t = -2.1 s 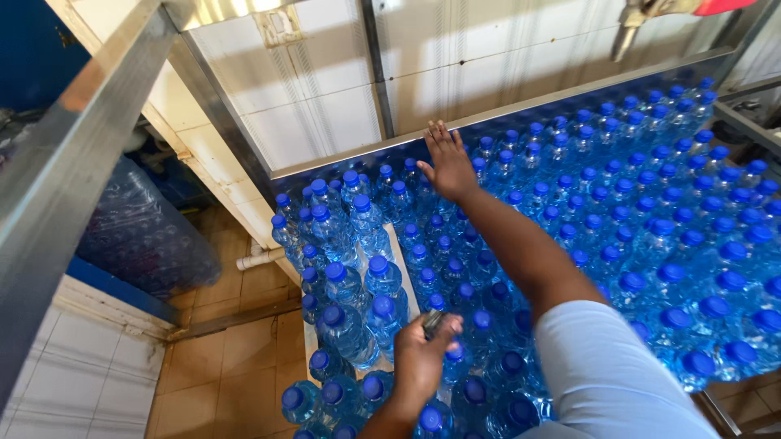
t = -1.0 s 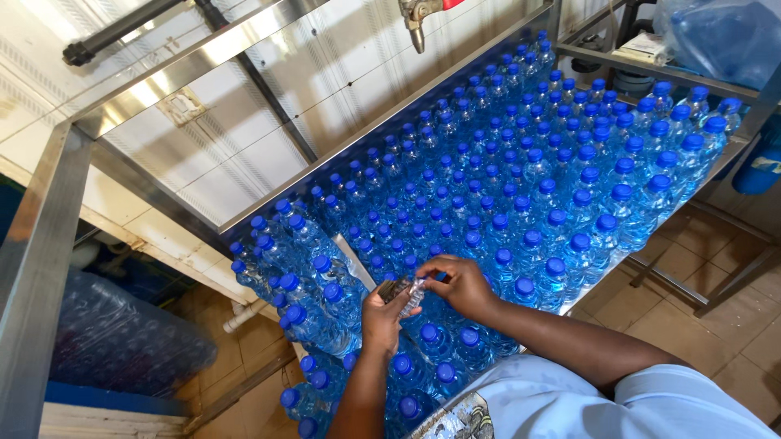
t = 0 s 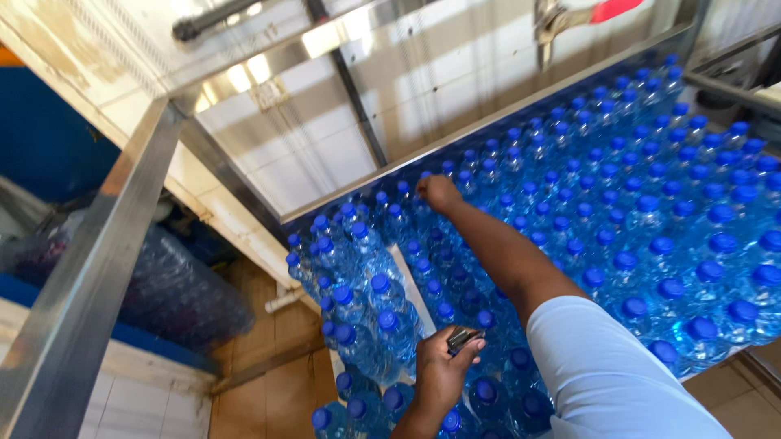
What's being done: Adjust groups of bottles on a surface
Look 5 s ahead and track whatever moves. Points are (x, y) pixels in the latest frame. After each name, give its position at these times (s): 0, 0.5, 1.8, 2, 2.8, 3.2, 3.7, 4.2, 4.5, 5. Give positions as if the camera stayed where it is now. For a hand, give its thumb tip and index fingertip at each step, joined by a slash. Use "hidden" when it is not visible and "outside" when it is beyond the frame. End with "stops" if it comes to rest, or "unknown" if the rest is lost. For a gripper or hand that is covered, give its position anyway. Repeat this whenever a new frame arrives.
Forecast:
stack of clear plastic cap seals: (460, 339) (454, 341) (452, 329) (467, 338) (462, 346) (460, 347) (443, 335) (455, 339) stops
clear plastic cap seal: hidden hidden (476, 289) (454, 200) hidden hidden hidden hidden hidden hidden
clear plastic cap seal: hidden hidden hidden hidden hidden hidden hidden (482, 330) (474, 341) (429, 207)
left hand: (485, 339)/(486, 337) (481, 342)/(482, 341) (472, 333)/(467, 329) (487, 341)/(487, 343) (485, 340)/(483, 335) (482, 343)/(482, 340) (466, 336)/(464, 333) (485, 343)/(477, 337) (477, 343)/(472, 338) (475, 340)/(473, 338)
right hand: (413, 196)/(404, 195) (424, 215)/(399, 183) (503, 301)/(478, 288) (444, 201)/(442, 199) (398, 163)/(399, 161) (372, 214)/(374, 182) (453, 303)/(449, 313) (487, 345)/(484, 332) (497, 367)/(477, 349) (412, 218)/(408, 206)

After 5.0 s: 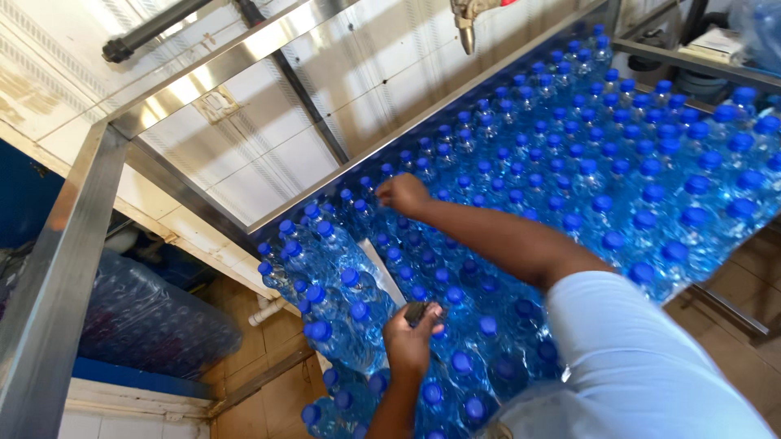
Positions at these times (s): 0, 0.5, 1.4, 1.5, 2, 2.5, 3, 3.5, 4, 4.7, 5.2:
stack of clear plastic cap seals: (417, 313) (414, 314) (417, 307) (414, 310) (412, 311) (420, 314) (411, 317) (405, 319) (398, 314) stops
clear plastic cap seal: hidden hidden hidden hidden (437, 310) (376, 188) hidden hidden hidden hidden hidden
left hand: (438, 312)/(437, 310) (434, 305)/(435, 306) (442, 304)/(438, 301) (441, 308)/(437, 306) (432, 312)/(433, 310) (438, 310)/(440, 307) (430, 308)/(429, 305) (423, 308)/(424, 306) (420, 306)/(420, 307) stops
right hand: (366, 207)/(361, 196) (336, 189)/(343, 195) (445, 311)/(444, 296) (440, 311)/(439, 303) (456, 329)/(440, 319) (359, 199)/(355, 189) (335, 188)/(333, 183) (321, 213)/(319, 188) (411, 288)/(398, 288) (425, 294)/(416, 281) (424, 290)/(419, 295)

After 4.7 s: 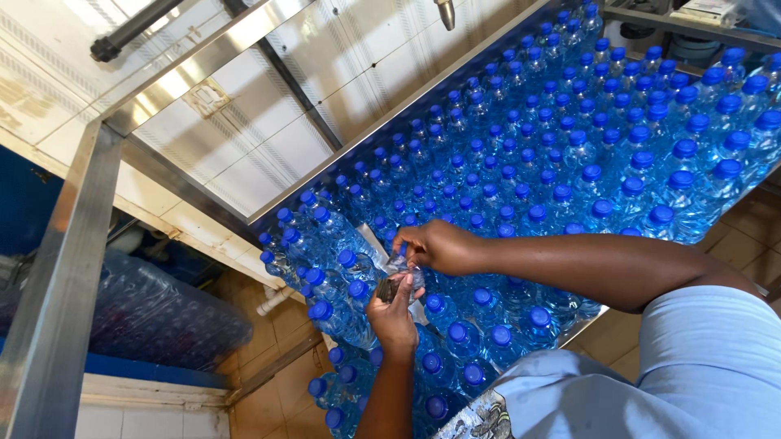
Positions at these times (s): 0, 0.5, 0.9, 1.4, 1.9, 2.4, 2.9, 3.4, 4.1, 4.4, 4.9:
stack of clear plastic cap seals: (388, 289) (387, 289) (385, 290) (394, 305) (397, 311) (395, 311) (392, 303) (392, 304) (392, 297) (413, 286) (440, 286)
left hand: (411, 280)/(405, 280) (409, 281)/(406, 280) (400, 282)/(401, 280) (409, 287)/(409, 285) (411, 290)/(410, 286) (408, 291)/(407, 286) (406, 283)/(403, 278) (405, 286)/(405, 281) (404, 283)/(405, 280) (441, 285)/(438, 284) (471, 296)/(468, 290)
right hand: (411, 270)/(401, 258) (410, 266)/(405, 271) (401, 243)/(397, 255) (325, 185)/(317, 186) (314, 193)/(312, 189) (312, 190)/(312, 194) (321, 195)/(293, 187) (320, 196)/(290, 183) (355, 207)/(344, 174) (480, 309)/(468, 271) (571, 321)/(566, 297)

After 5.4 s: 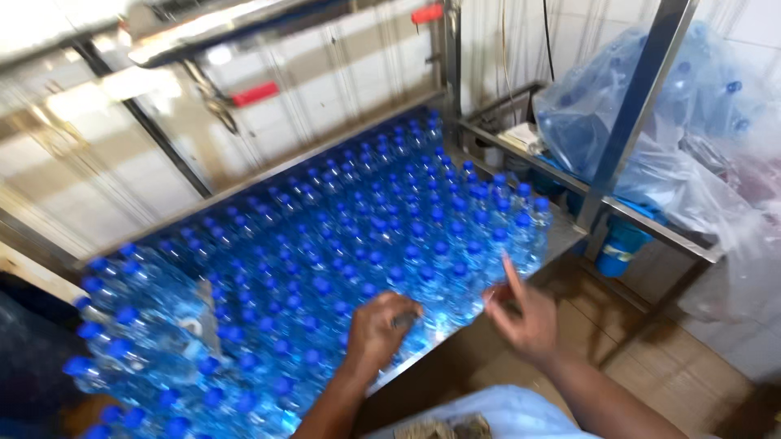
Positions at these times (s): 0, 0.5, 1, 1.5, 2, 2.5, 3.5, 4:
stack of clear plastic cap seals: (403, 318) (478, 274) (484, 226) (499, 199) (475, 186) (449, 168) (458, 162) (458, 163)
clear plastic cap seal: hidden hidden hidden (525, 193) (518, 146) (480, 164) hidden hidden
left hand: (413, 318)/(422, 317) (503, 288)/(497, 285) (506, 240)/(501, 234) (520, 206)/(513, 201) (488, 182)/(485, 183) (461, 157)/(444, 163) (481, 156)/(470, 157) (480, 156)/(469, 157)
right hand: (489, 307)/(509, 261) (504, 297)/(500, 280) (505, 245)/(512, 237) (530, 194)/(525, 186) (537, 135)/(515, 145) (474, 170)/(471, 168) (468, 167)/(466, 160) (478, 154)/(475, 149)

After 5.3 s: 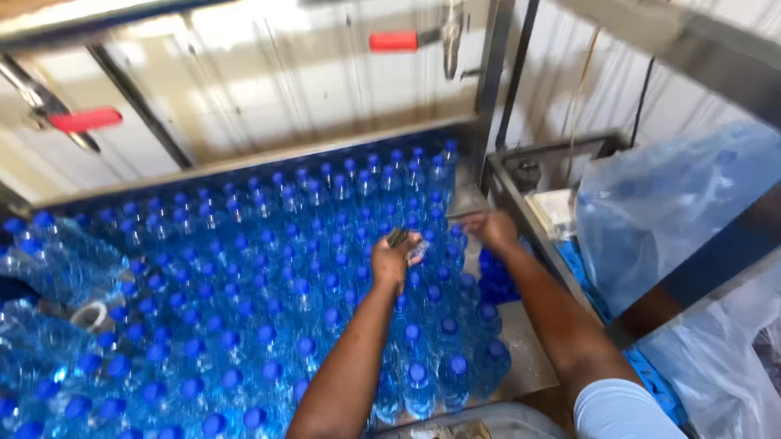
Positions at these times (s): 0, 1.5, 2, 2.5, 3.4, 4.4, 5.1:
stack of clear plastic cap seals: (399, 239) (411, 244) (416, 249) (398, 246) (408, 247) (387, 244) (384, 243)
left hand: (425, 230)/(415, 227) (445, 251)/(432, 239) (435, 254)/(432, 254) (423, 244)/(413, 236) (441, 254)/(430, 243) (410, 240)/(405, 235) (407, 235)/(398, 232)
right hand: (458, 230)/(457, 225) (427, 254)/(427, 248) (439, 249)/(433, 251) (441, 286)/(433, 278) (418, 262)/(419, 247) (422, 242)/(417, 234) (414, 248)/(401, 222)

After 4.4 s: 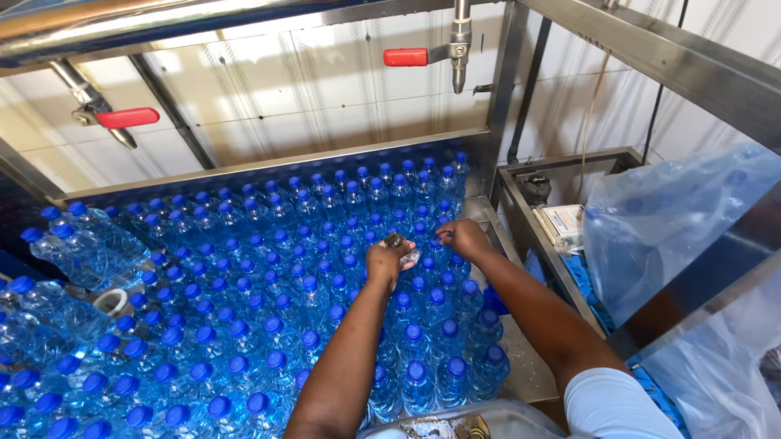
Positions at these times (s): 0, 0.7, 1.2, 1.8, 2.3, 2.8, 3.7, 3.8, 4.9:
clear plastic cap seal: hidden hidden hidden hidden (415, 250) (460, 214) hidden hidden hidden
left hand: (419, 243)/(415, 237) (416, 237)/(408, 234) (433, 243)/(422, 238) (419, 250)/(414, 247) (410, 250)/(408, 255) (413, 233)/(407, 229) (414, 227)/(403, 223) (418, 231)/(409, 225) (414, 231)/(414, 227)
right hand: (431, 245)/(427, 238) (423, 251)/(412, 225) (409, 258)/(408, 245) (421, 249)/(414, 248) (410, 256)/(411, 252) (453, 215)/(444, 210) (411, 236)/(407, 216) (405, 249)/(400, 230) (446, 195)/(442, 193)

